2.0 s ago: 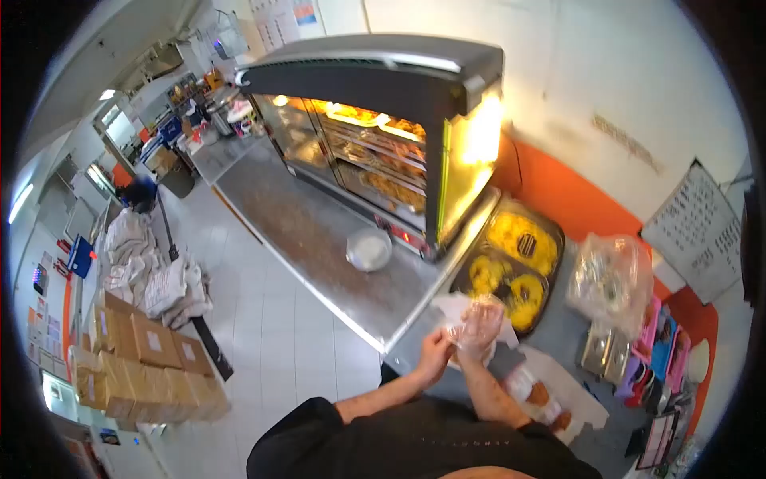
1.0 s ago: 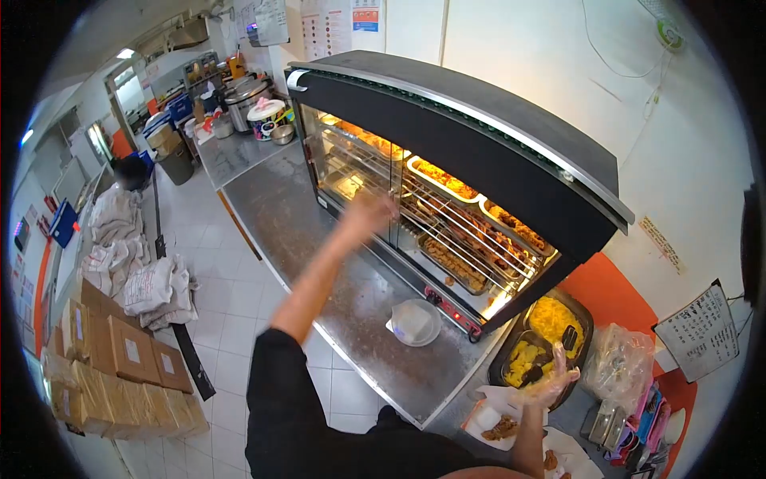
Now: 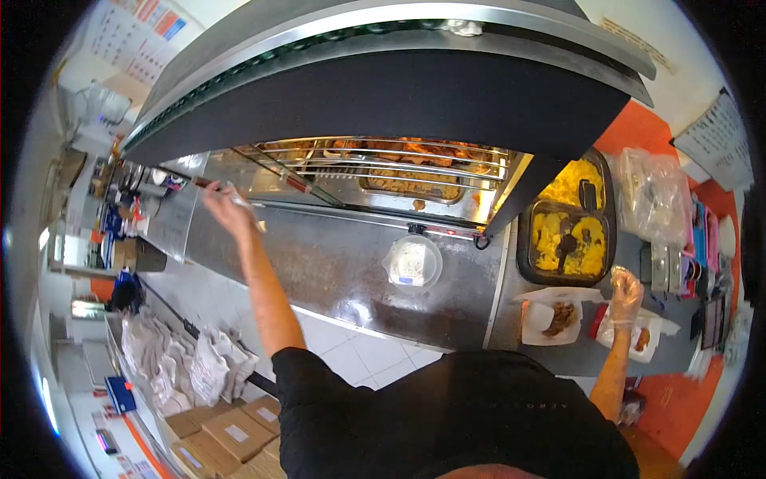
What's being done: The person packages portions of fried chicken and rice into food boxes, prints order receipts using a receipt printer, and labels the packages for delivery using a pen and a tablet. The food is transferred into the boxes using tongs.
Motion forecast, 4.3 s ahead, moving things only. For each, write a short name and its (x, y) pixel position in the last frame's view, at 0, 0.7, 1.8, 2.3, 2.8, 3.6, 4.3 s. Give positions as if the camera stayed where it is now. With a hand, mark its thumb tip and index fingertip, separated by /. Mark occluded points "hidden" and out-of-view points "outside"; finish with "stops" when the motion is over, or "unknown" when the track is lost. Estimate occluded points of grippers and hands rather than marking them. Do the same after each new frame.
black mesh food cover: (570, 218) (570, 218) (586, 199) (621, 167) (616, 170) (621, 178) (619, 180)
black serving scoop: (566, 247) (566, 247) (566, 247) (564, 242) (593, 224) hidden hidden
sliding glass warmer door: (257, 177) (355, 185) (405, 185) stops
long order receipt: (239, 201) (390, 212) (520, 251) (579, 205) (571, 212) (583, 222) (579, 225)
left hand: (227, 189)/(223, 181) (383, 201)/(390, 190) (523, 221)/(528, 237) (576, 171)/(583, 186) (564, 174)/(572, 186) (577, 184)/(585, 197) (571, 187)/(580, 198)
right hand: (621, 276)/(620, 275) (631, 238)/(622, 244) (638, 255)/(634, 263) (571, 255)/(577, 244) (595, 249)/(597, 228) (592, 242)/(597, 239) (593, 264)/(596, 262)

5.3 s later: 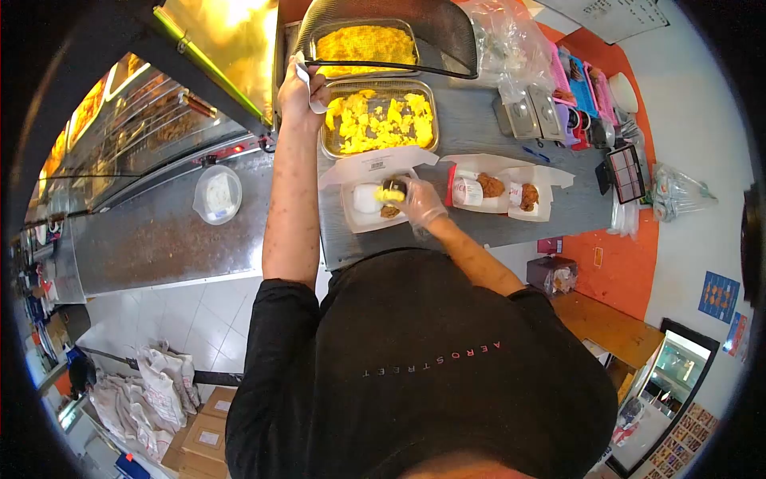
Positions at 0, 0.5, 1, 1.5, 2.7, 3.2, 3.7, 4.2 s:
black mesh food cover: (389, 36) (389, 40) (377, 63) (373, 78) stops
black serving scoop: (394, 188) (394, 208) (412, 117) (405, 135) stops
long order receipt: (309, 86) (306, 96) (303, 134) hidden hidden hidden (513, 155) (586, 153)
left hand: (290, 58)/(306, 64) (293, 68)/(310, 77) (297, 112)/(310, 122) (318, 150)/(313, 152) (213, 206)/(189, 196) (210, 200)/(185, 179) (517, 145)/(495, 128) (599, 124)/(596, 120)
right hand: (389, 202)/(392, 184) (409, 212)/(397, 188) (423, 134)/(425, 125) (439, 168)/(437, 151) (243, 257)/(234, 236) (409, 234)/(404, 221) (520, 214)/(519, 187) (589, 186)/(586, 178)

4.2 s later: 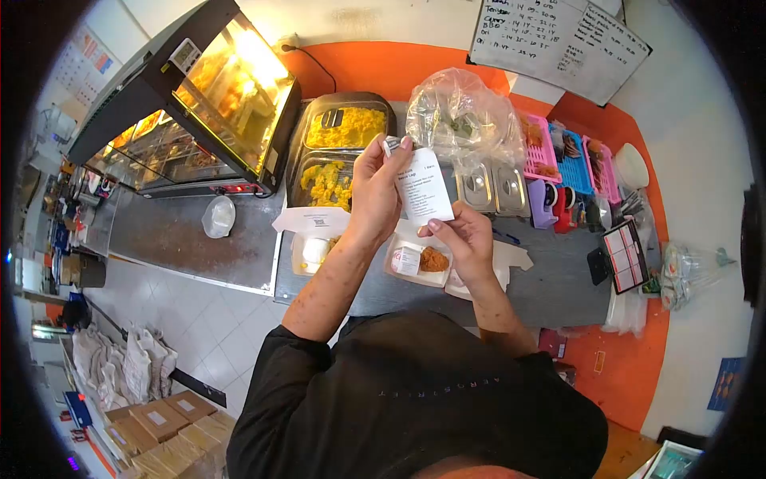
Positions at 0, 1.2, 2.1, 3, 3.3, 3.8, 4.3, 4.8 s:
long order receipt: (420, 186) (358, 132) (275, 270) (310, 281) stops
short order receipt: (406, 260) (406, 260) (406, 260) (406, 260) (406, 260) (460, 237) (561, 239) (531, 274)
blue pen: (506, 237) (506, 237) (506, 237) (506, 237) (506, 237) (511, 236) (587, 285) (545, 300)
left hand: (407, 146)/(416, 145) (340, 107)/(345, 104) (270, 263)/(273, 261) (302, 282)/(290, 271) (402, 269)/(390, 260) (473, 244)/(453, 221) (567, 259)/(567, 233) (527, 290)/(531, 276)
right hand: (432, 223)/(430, 215) (446, 120)/(450, 106) (305, 236)/(303, 222) (543, 243)/(546, 246) (538, 247)/(540, 251) (512, 254)/(509, 238) (590, 280)/(584, 274) (549, 293)/(543, 291)

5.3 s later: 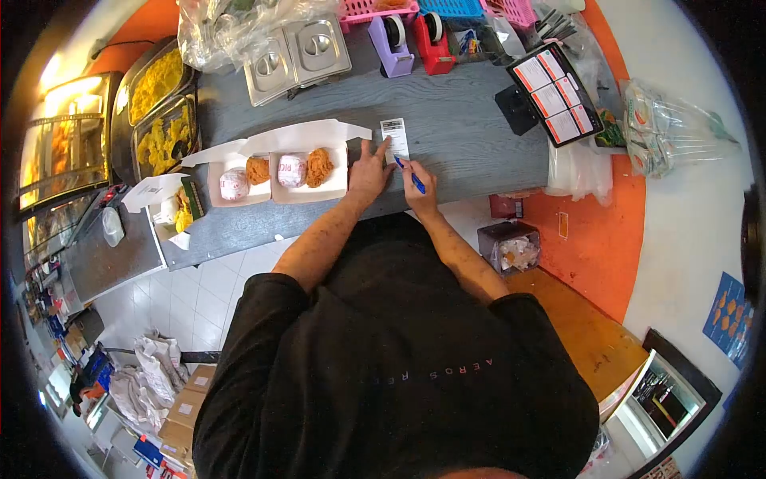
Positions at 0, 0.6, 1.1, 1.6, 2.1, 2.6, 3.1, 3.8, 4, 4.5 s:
short order receipt: (395, 140) (394, 140) (395, 140) (394, 140) (394, 141) (394, 141) (392, 121) stops
blue pen: (410, 175) (410, 169) (418, 175) (413, 176) (415, 173) (424, 174) (396, 133) (394, 126) stops
chicken and rice takeaway box: (310, 169) (310, 169) (310, 169) (310, 169) (310, 169) (310, 169) (310, 169) (337, 163) stops
left hand: (392, 166)/(388, 137) (392, 166)/(387, 138) (393, 166)/(387, 138) (393, 167)/(387, 136) (393, 166)/(388, 136) (393, 167)/(387, 137) (342, 214)/(338, 196) (322, 177)/(296, 163) (323, 176)/(308, 164) (298, 174)/(304, 172)
right hand: (407, 167)/(403, 163) (407, 163)/(403, 159) (413, 168)/(411, 164) (410, 167)/(407, 167) (411, 165)/(408, 165) (419, 167)/(417, 165) (392, 122)/(384, 101) (369, 173)/(364, 149) (366, 156)/(371, 151) (374, 140)/(375, 141)

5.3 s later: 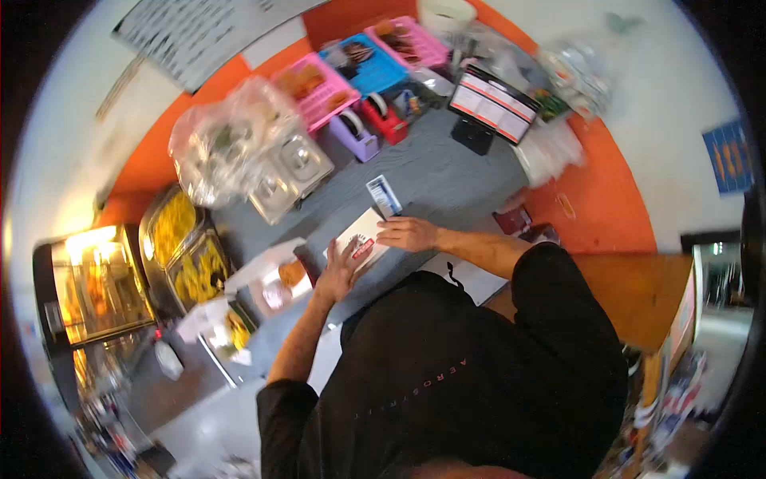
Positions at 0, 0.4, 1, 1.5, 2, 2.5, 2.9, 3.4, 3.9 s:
printed label strip: hidden (568, 371) (568, 371) (553, 385) (543, 385) (542, 386) (552, 393) (550, 393) (556, 399)
white sticker label: hidden hidden hidden (540, 399) (524, 399) (523, 401) (534, 411) (543, 422) (518, 396)
left hand: (363, 275)/(372, 252) (366, 261)/(367, 235) (526, 354)/(538, 342) (538, 402)/(536, 397) (522, 397)/(523, 394) (518, 400)/(516, 397) (522, 405)/(521, 402) (521, 406)/(520, 403) (525, 410)/(535, 404)
right hand: (394, 243)/(380, 241) (417, 267)/(421, 250) (564, 380)/(568, 376) (536, 409)/(538, 403) (518, 411)/(514, 410) (518, 411)/(515, 409) (526, 413)/(533, 413) (541, 420)/(545, 420) (543, 410)/(550, 410)

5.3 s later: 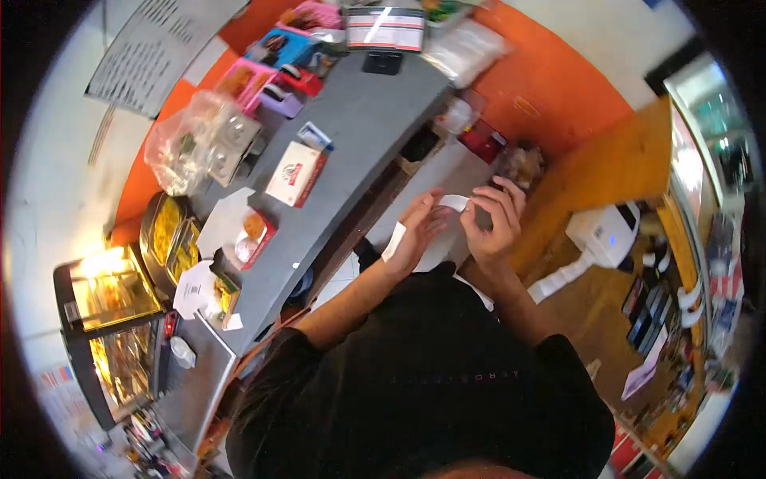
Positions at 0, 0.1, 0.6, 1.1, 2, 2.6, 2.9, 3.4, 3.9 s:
chicken and rice takeaway box: (296, 174) (296, 174) (296, 174) (295, 168) (303, 169) (294, 169) (276, 164) (248, 184) (248, 184)
white sticker label: (394, 242) (351, 233) (249, 215) (269, 204) (292, 207) (295, 207) (274, 200) (204, 221) (211, 183)
white sticker label: (454, 202) (401, 178) (263, 177) (285, 127) (306, 178) hidden hidden hidden hidden
left hand: (417, 193)/(443, 193) (373, 187)/(394, 185) (262, 177)/(256, 168) (281, 178)/(267, 164) (302, 193)/(291, 171) (305, 194)/(293, 173) (285, 176)/(265, 163) (206, 195)/(175, 185) (212, 203)/(201, 204)
right hand: (466, 204)/(470, 200) (419, 189)/(420, 187) (269, 182)/(265, 166) (289, 130)/(290, 134) (301, 170)/(315, 172) (313, 165)/(301, 160) (281, 171)/(277, 166) (223, 186)/(222, 182) (208, 190)/(204, 184)

